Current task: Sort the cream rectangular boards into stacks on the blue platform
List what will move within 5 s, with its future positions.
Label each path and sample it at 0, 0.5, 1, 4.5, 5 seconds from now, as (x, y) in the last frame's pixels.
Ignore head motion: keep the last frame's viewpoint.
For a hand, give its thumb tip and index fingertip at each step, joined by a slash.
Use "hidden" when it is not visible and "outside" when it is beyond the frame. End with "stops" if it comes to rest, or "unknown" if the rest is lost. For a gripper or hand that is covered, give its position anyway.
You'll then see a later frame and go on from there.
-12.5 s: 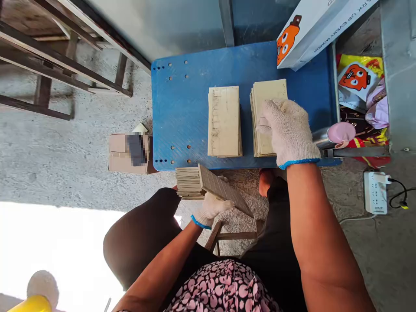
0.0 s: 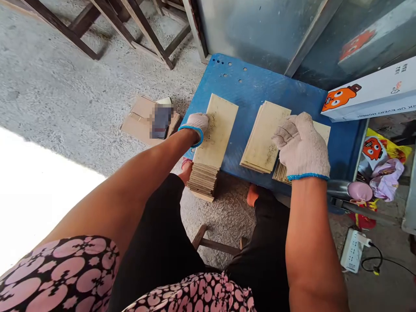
right hand: (303, 108)/(296, 124) (286, 108)/(283, 121) (276, 109)/(275, 120) (235, 125)/(235, 133) (264, 108)/(260, 119)

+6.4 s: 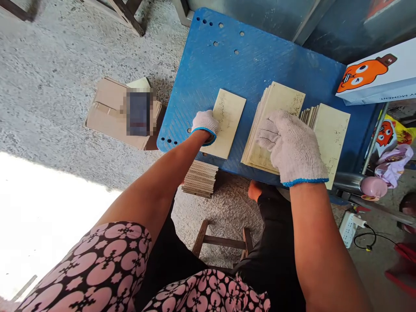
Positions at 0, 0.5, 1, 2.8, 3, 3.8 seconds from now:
cream rectangular board: hidden hidden hidden hidden (205, 208) (181, 201)
left hand: (215, 124)/(216, 120) (208, 152)/(208, 147) (197, 222)/(201, 205) (194, 212)/(198, 209) (194, 208)/(196, 211) (160, 203)/(157, 204)
right hand: (274, 103)/(267, 119) (267, 105)/(266, 119) (284, 95)/(280, 122) (263, 114)/(272, 137) unknown

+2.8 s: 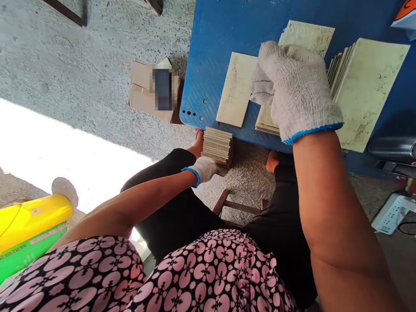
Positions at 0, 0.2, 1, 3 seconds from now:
cream rectangular board: hidden (219, 170) (193, 154) (234, 88)
left hand: (211, 174)/(215, 173) (209, 169)/(212, 172) (175, 151)/(173, 153) (221, 75)/(225, 81)

